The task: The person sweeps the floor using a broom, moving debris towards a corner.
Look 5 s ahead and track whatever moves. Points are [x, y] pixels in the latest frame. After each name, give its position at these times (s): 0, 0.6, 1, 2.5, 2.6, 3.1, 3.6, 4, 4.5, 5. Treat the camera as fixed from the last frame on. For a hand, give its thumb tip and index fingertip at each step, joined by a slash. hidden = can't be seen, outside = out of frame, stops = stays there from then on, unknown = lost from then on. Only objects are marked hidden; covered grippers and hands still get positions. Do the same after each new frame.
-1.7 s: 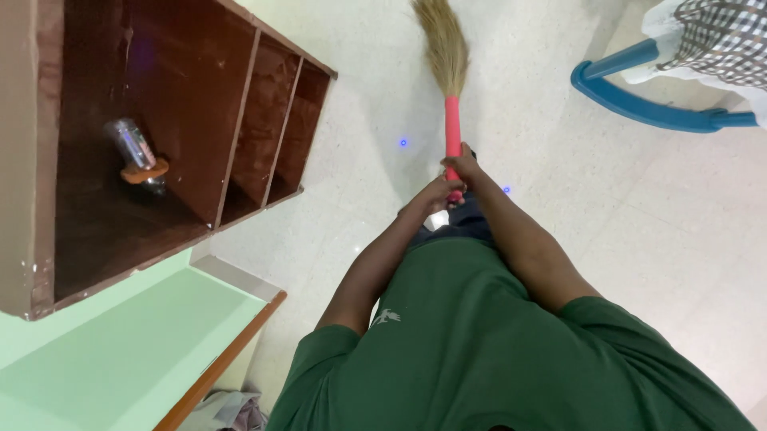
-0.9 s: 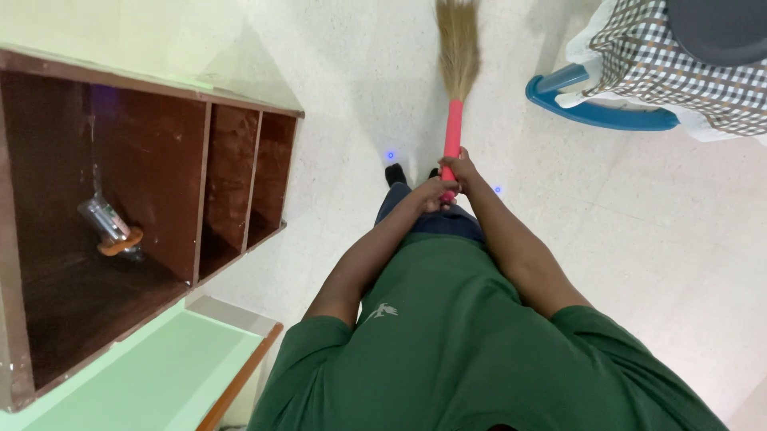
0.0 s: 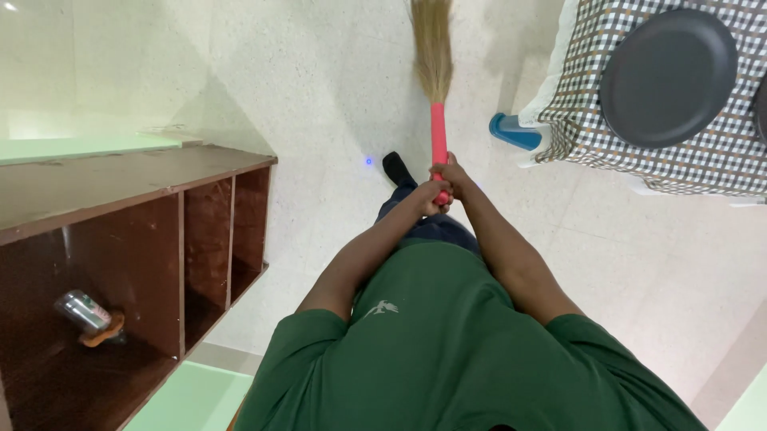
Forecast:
grass broom with pink handle: [437, 104] [436, 100] [373, 96] [381, 108] [373, 83] [361, 30] [304, 15] outside outside outside
left hand: [452, 187]/[450, 184] [445, 156]/[443, 160] [446, 142]/[446, 143] [445, 121]/[451, 125] [432, 116]/[435, 120] [389, 104]/[391, 112] [366, 85]/[363, 85] [362, 71]/[361, 78] outside outside
right hand: [430, 167]/[438, 152] [416, 152]/[421, 157] [416, 150]/[411, 128] [415, 140]/[418, 120] [405, 127]/[411, 105] [367, 100]/[381, 88] [337, 81]/[343, 65] [337, 69]/[346, 70] outside outside

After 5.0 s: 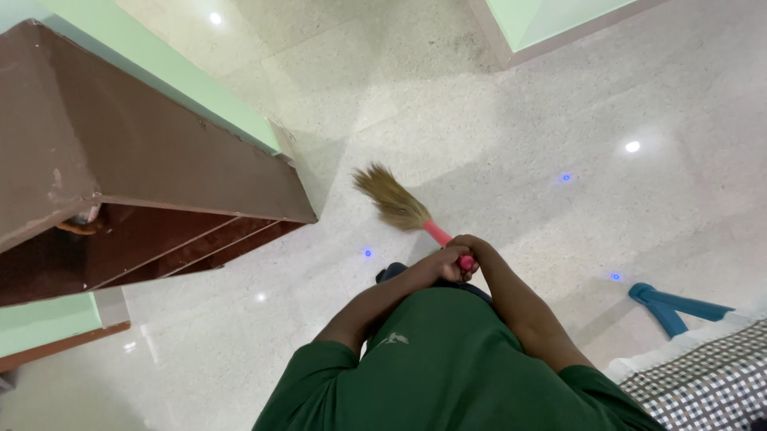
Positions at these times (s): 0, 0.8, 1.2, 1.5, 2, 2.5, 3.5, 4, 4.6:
grass broom with pink handle: [424, 221] [478, 203] [452, 149] [481, 149] [455, 109] [480, 118] [470, 38] [481, 11] outside
left hand: [476, 248]/[480, 256] [466, 244]/[464, 248] [460, 217]/[456, 219] [452, 203]/[448, 210] [440, 163]/[435, 167] [449, 151]/[446, 158] [456, 82]/[455, 89] [461, 77]/[458, 82] [436, 56]/[434, 62]
right hand: [440, 246]/[442, 248] [445, 232]/[449, 239] [442, 197]/[451, 193] [444, 188]/[455, 190] [430, 143]/[439, 146] [444, 141]/[455, 151] [444, 68]/[454, 79] [452, 59]/[462, 64] [420, 43]/[431, 42]

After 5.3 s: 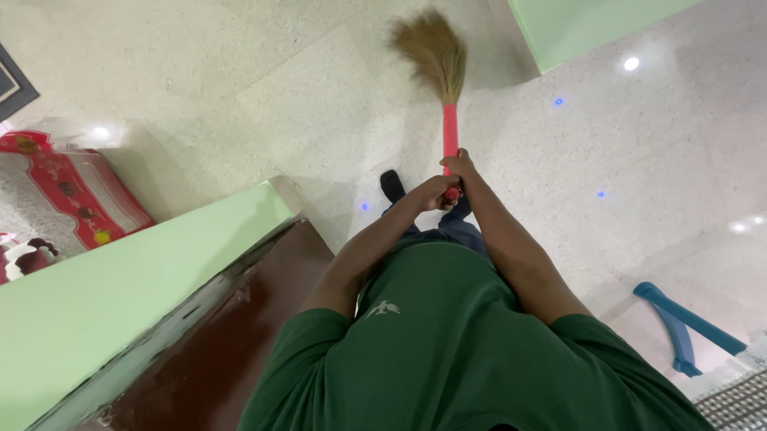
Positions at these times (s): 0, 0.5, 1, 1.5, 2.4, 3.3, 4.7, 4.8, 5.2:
grass broom with pink handle: [449, 103] [453, 125] [424, 48] [430, 25] [420, 19] [384, 125] outside outside outside
left hand: [460, 179]/[461, 189] [433, 186]/[427, 195] [415, 122]/[411, 127] [399, 87]/[395, 96] [345, 101]/[342, 107] [295, 141]/[296, 140] [199, 17]/[196, 19] [199, 2]/[199, 4] outside
right hand: [438, 158]/[451, 150] [420, 165]/[435, 167] [400, 97]/[408, 99] [391, 63]/[404, 71] [353, 57]/[386, 62] [317, 119]/[339, 135] outside/[245, 16] outside/[252, 4] outside

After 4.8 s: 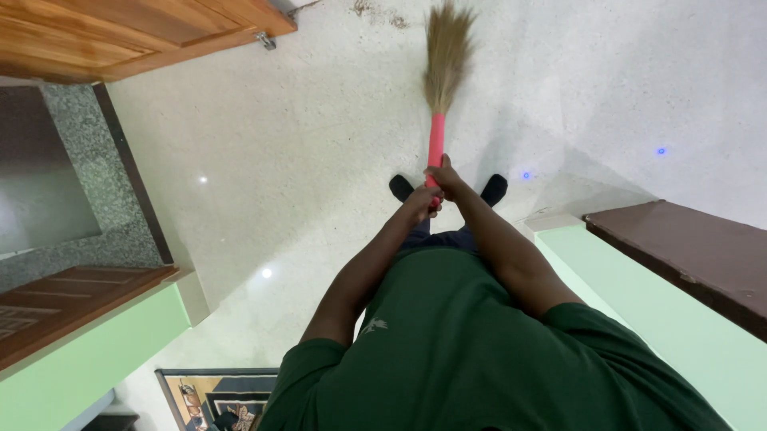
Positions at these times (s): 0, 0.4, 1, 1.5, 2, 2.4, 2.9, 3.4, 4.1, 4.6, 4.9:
grass broom with pink handle: [439, 114] [427, 110] [355, 80] [357, 97] [353, 39] [373, 51] [358, 37] [339, 74] [329, 133] [285, 148] [310, 167]
left hand: [441, 190]/[441, 191] [415, 181]/[416, 187] [386, 170]/[386, 170] [368, 160]/[371, 167] [394, 135]/[394, 136] [390, 120]/[393, 127] [402, 126]/[404, 130] [380, 146]/[382, 149] [362, 186]/[363, 192] [368, 185]/[375, 188] [375, 164]/[386, 167]
right hand: [425, 169]/[442, 153] [403, 165]/[419, 155] [366, 147]/[383, 127] [348, 144]/[364, 132] [373, 116]/[386, 91] [368, 104]/[389, 89] [379, 110]/[392, 86] [355, 131]/[368, 108] [337, 176]/[350, 170] [341, 190]/[342, 165] [350, 184]/[353, 171]

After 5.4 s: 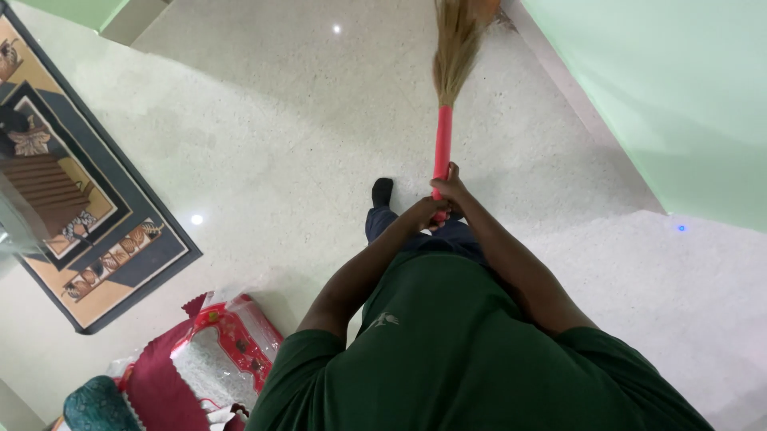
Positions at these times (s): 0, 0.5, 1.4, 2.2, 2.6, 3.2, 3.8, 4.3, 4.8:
grass broom with pink handle: [446, 107] [438, 143] [389, 122] [366, 102] [355, 24] outside [363, 11] outside outside
left hand: [449, 204]/[449, 210] [474, 206]/[478, 214] [434, 164]/[433, 172] [425, 137]/[425, 143] [411, 97]/[413, 105] [453, 68]/[456, 59] [428, 39]/[434, 49] [371, 19]/[373, 26] outside/[348, 2]
right hand: [429, 178]/[448, 159] [443, 193]/[452, 178] [398, 161]/[408, 152] [387, 139]/[396, 127] [381, 98]/[391, 71] [413, 64]/[424, 46] [395, 56]/[402, 45] [347, 17]/outside outside

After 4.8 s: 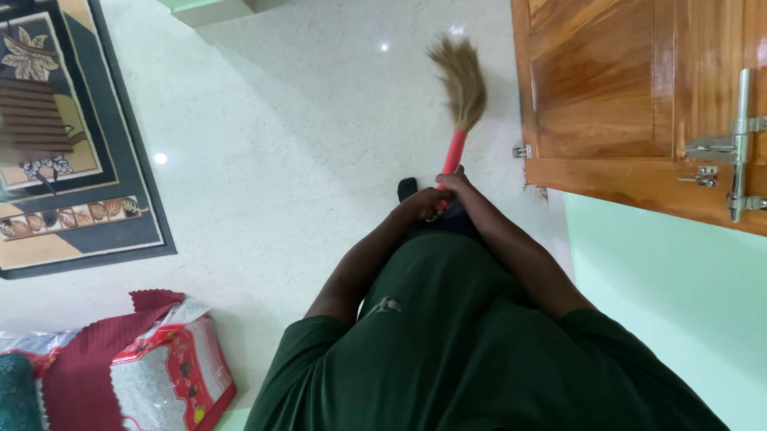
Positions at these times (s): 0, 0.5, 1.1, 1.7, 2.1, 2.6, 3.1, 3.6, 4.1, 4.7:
grass broom with pink handle: [461, 129] [390, 77] [432, 15] [481, 100] [470, 169] [479, 229] [482, 283] [449, 283] [462, 336] [481, 336]
left hand: [455, 194]/[450, 205] [423, 174]/[432, 162] [442, 91]/[437, 102] [433, 147]/[425, 149] [414, 207]/[406, 208] [413, 274]/[409, 270] [388, 338]/[384, 334] [392, 324]/[389, 321] [388, 341]/[385, 337] [401, 351]/[403, 340]
right hand: [434, 177]/[454, 166] [396, 150]/[405, 119] [413, 75]/[428, 68] [431, 119]/[446, 130] [421, 180]/[431, 193] [423, 247]/[440, 254] [405, 309]/[431, 312] [403, 294]/[415, 290] [406, 321]/[416, 325] [419, 329]/[430, 331]

